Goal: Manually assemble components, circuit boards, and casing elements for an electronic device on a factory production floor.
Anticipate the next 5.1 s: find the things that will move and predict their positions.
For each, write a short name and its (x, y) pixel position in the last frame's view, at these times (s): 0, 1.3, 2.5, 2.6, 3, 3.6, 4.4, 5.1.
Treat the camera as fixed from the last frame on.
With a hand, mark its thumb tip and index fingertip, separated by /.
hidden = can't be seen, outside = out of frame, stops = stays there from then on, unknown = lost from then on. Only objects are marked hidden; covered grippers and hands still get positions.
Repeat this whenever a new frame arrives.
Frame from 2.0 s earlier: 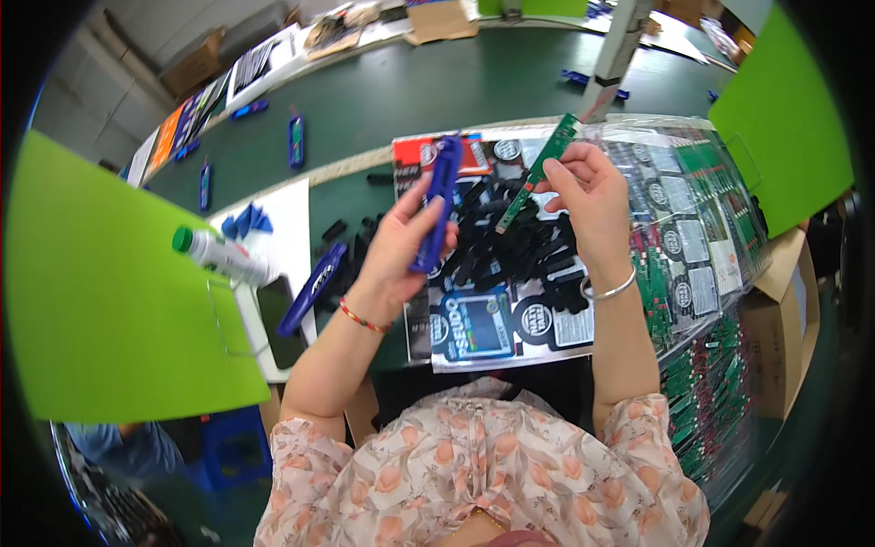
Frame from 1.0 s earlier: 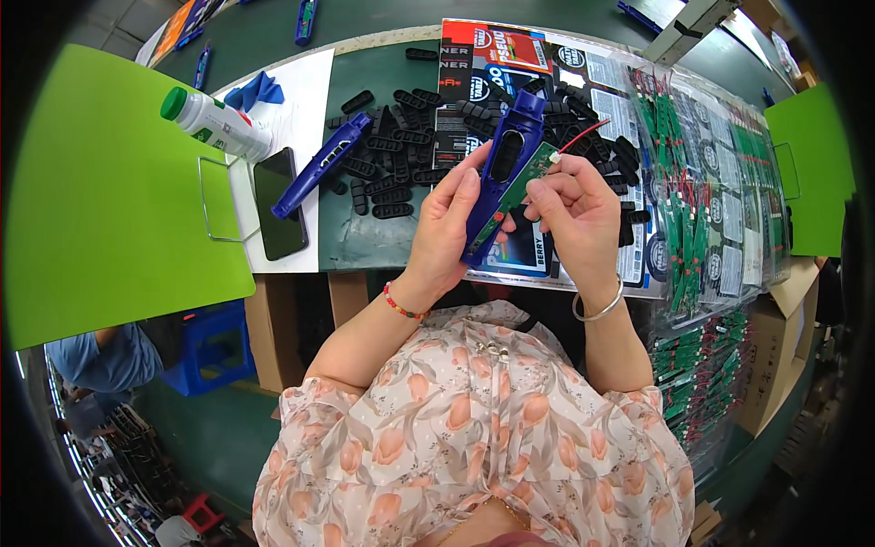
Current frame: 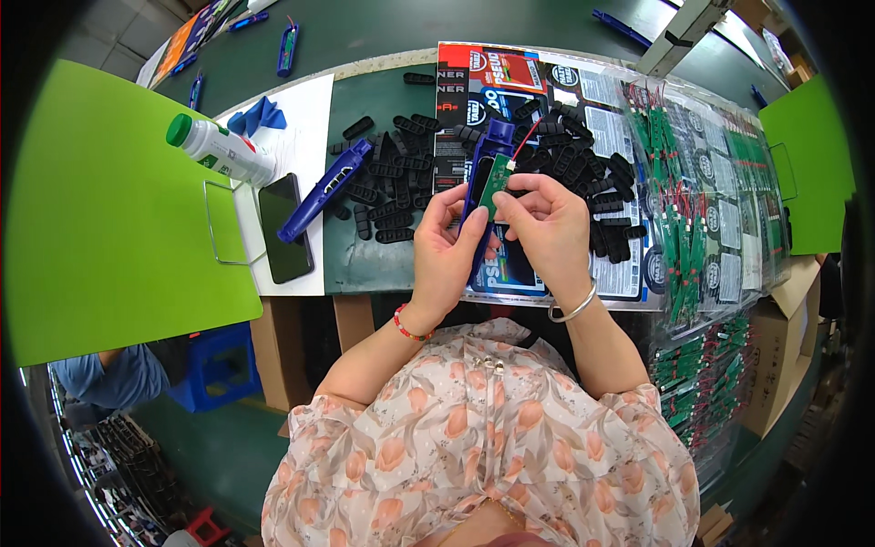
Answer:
blue plastic casing: (485, 198) (484, 211) (377, 21) (377, 22) (341, 27) stops
green circuit board with wires: (491, 202) (483, 203) (379, 13) (379, 16) (341, 27) stops
blue plastic casing: (622, 29) (622, 29) (622, 29) (622, 29) (622, 29) (574, 13) outside (444, 160)
green circuit board with wires: hidden hidden hidden hidden (655, 142) (684, 127) (677, 132) (515, 159)
left hand: (483, 212)/(474, 187) (484, 214)/(476, 182) (376, 13)/(370, 10) (373, 15)/(367, 13) outside (569, 32)/(554, 29) (557, 23)/(538, 0) (447, 156)/(469, 136)
right hand: (500, 198)/(501, 189) (492, 188)/(496, 188) (653, 139)/(662, 141) (646, 137)/(658, 136) (660, 133)/(668, 133) (679, 122)/(679, 129) (686, 107)/(685, 109) (549, 132)/(543, 120)

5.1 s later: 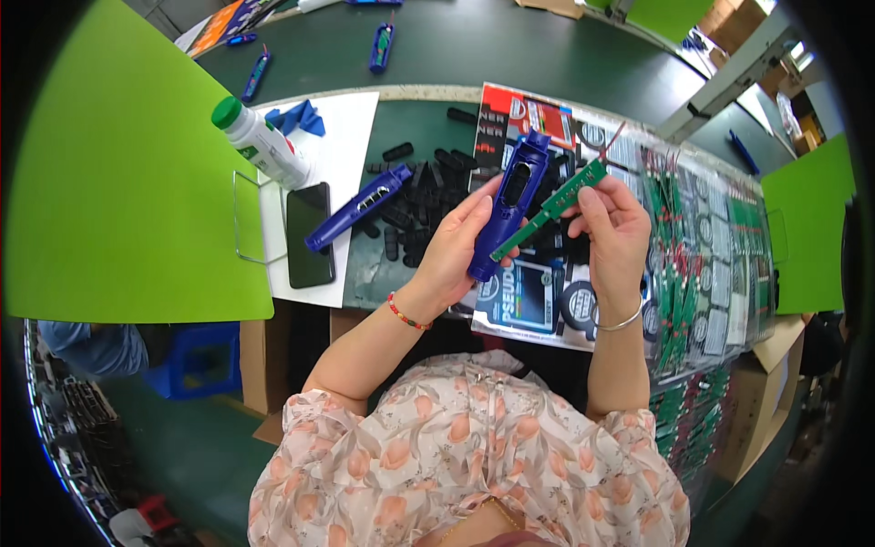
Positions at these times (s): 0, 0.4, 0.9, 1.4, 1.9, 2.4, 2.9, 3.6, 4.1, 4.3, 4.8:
blue plastic casing: (510, 205) (525, 228) (527, 232) (523, 224) (511, 224) (513, 228) (511, 230) (509, 237) (508, 234) stops
green circuit board with wires: (550, 209) (528, 243) (527, 241) (521, 245) (528, 242) (517, 246) (512, 240) (509, 242) (509, 232) (506, 233) (502, 225)
left hand: (488, 196)/(506, 180) (496, 222)/(511, 200) (500, 227)/(514, 204) (496, 224)/(510, 205) (483, 223)/(498, 202) (486, 227)/(501, 204) (487, 228)/(502, 206) (491, 237)/(503, 225) (500, 242)/(502, 222) (500, 243)/(500, 221) (497, 243)/(494, 220)
right hand: (583, 191)/(578, 178) (553, 232)/(549, 209) (551, 226)/(547, 208) (538, 237)/(540, 220) (549, 230)/(552, 217) (537, 235)/(538, 217) (531, 227)/(535, 221) (526, 229)/(530, 226) (519, 238)/(522, 242) (518, 240)/(523, 242) (513, 230)/(532, 201)

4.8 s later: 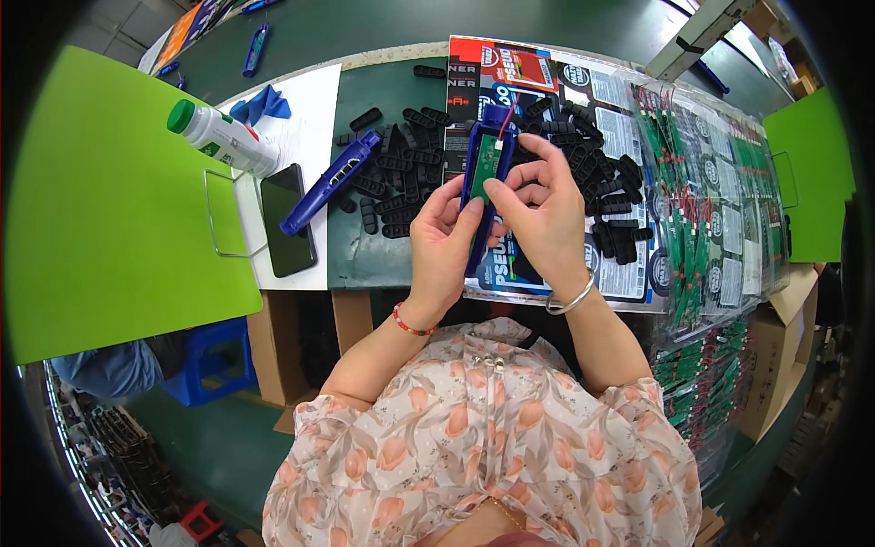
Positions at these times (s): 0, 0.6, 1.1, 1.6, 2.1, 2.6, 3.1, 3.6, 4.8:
blue plastic casing: (487, 187) (496, 203) (484, 200) (355, 31) (347, 34) (352, 18) stops
green circuit board with wires: (484, 181) (494, 195) (488, 191) (364, 17) (356, 21) stops
blue plastic casing: (330, 182) (330, 182) (330, 182) (330, 182) (330, 182) (330, 182) (338, 173) (302, 187) (444, 206)
green circuit board with wires: hidden hidden hidden hidden hidden (700, 249) (664, 223) (568, 222) hidden
left hand: (479, 201)/(475, 176) (493, 212)/(482, 172) (492, 204)/(484, 165) (375, 12)/(368, 3) (363, 14)/(352, 12) (339, 80)/(339, 66) (335, 197)/(319, 166) (317, 198)/(303, 174) (430, 250)/(417, 208)
right hand: (494, 184)/(512, 151) (500, 178)/(497, 182) (500, 174)/(498, 175) (563, 224)/(560, 210) (721, 251)/(722, 251) (707, 253)/(711, 249) (682, 214)/(695, 196) (570, 194)/(577, 174) (451, 211)/(439, 196)

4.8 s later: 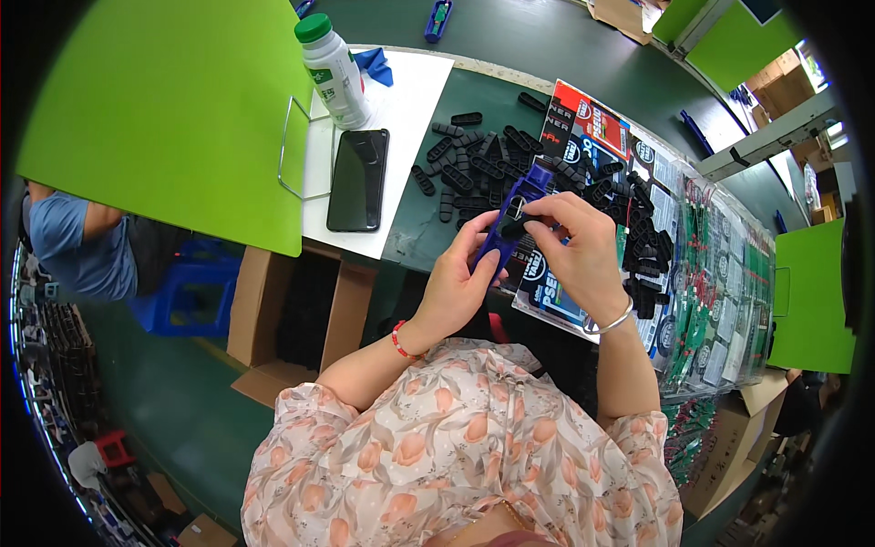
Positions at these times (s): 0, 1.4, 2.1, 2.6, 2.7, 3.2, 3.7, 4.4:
blue plastic casing: (510, 222) (512, 236) (507, 252) (503, 250) (485, 241) (530, 232) (540, 231) (554, 241)
green circuit board with wires: hidden (612, 257) (612, 257) (612, 257) (612, 257) (612, 262) (630, 247) (575, 261)
black rubber button strip: (515, 226) (511, 232) hidden hidden hidden (541, 214) (557, 213) (574, 224)
left hand: (498, 255)/(497, 214) (480, 261)/(482, 226) (474, 284)/(476, 244) (471, 288)/(469, 241) (468, 272)/(466, 230) (525, 224)/(534, 201) (544, 225)/(549, 200) (554, 238)/(560, 207)
right hand: (536, 227)/(532, 210) (497, 246)/(512, 213) (500, 248)/(504, 227) (499, 258)/(513, 221) (502, 263)/(515, 228) (619, 251)/(629, 246) (659, 239)/(664, 221) (600, 254)/(607, 234)

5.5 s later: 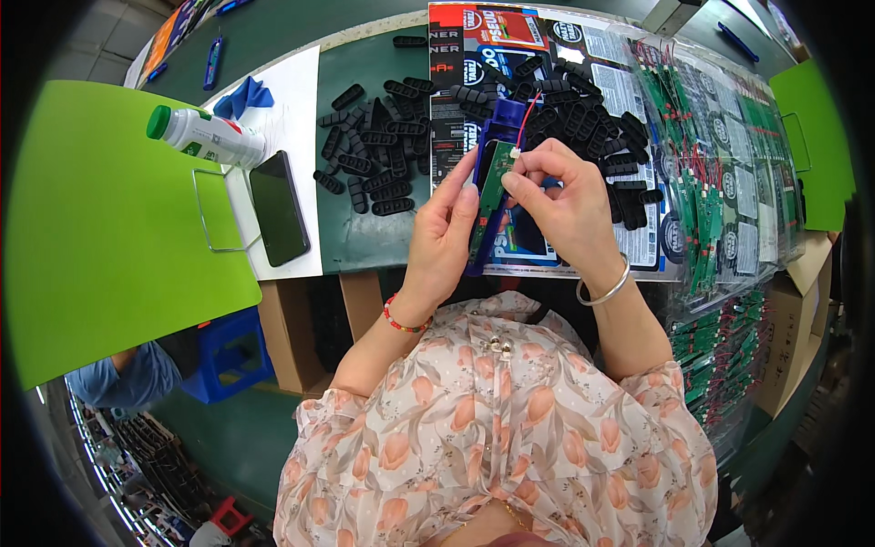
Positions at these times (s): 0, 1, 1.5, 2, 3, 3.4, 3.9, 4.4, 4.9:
blue plastic casing: (492, 187) (500, 193) (431, 89) outside (301, 8) stops
green circuit board with wires: (492, 198) (496, 185) (429, 79) outside (301, 7) stops
blue plastic casing: outside outside outside outside outside outside (557, 145) (560, 156) (557, 160)
green circuit board with wires: hidden hidden hidden hidden (774, 220) (768, 166) (652, 154) (607, 180) (587, 177)
left hand: (472, 188)/(475, 151) (499, 205)/(481, 158) (431, 95)/(422, 68) outside outside outside (521, 155)/(529, 120) (525, 163)/(533, 127) (524, 169)/(533, 138)
right hand: (512, 182)/(516, 176) (501, 171)/(503, 164) (510, 165)/(515, 141) (637, 203)/(638, 191) (755, 234)/(761, 226) (729, 176)/(737, 169) (631, 140)/(641, 109) (594, 160)/(604, 128) (581, 152)/(590, 118)

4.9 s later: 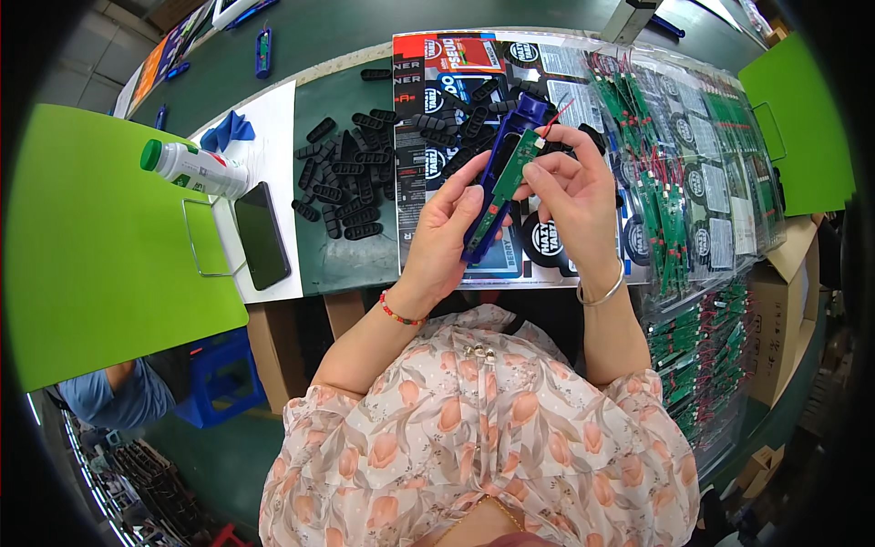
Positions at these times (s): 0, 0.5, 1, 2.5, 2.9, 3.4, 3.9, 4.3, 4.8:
blue plastic casing: (500, 178) (490, 177) (493, 170) (365, 21) (344, 14) (325, 23) outside stops
green circuit board with wires: (505, 190) (479, 183) (488, 168) (365, 17) (342, 8) (324, 18) outside stops
green circuit board with wires: hidden hidden hidden hidden hidden hidden (659, 228) (685, 213) (658, 218)
left hand: (478, 188)/(488, 159) (470, 187)/(488, 170) (489, 204)/(485, 175) (353, 30)/(347, 24) (336, 18)/(334, 17) (322, 23)/(305, 20) (467, 81)/(468, 70) (494, 132)/(498, 115) (513, 166)/(518, 144)
right hand: (530, 168)/(539, 134) (527, 157)/(530, 133) (515, 167)/(532, 127) (542, 211)/(541, 195) (599, 242)/(600, 232) (651, 220)/(654, 212) (659, 223)/(671, 219) (685, 209)/(695, 208) (662, 208)/(665, 197)

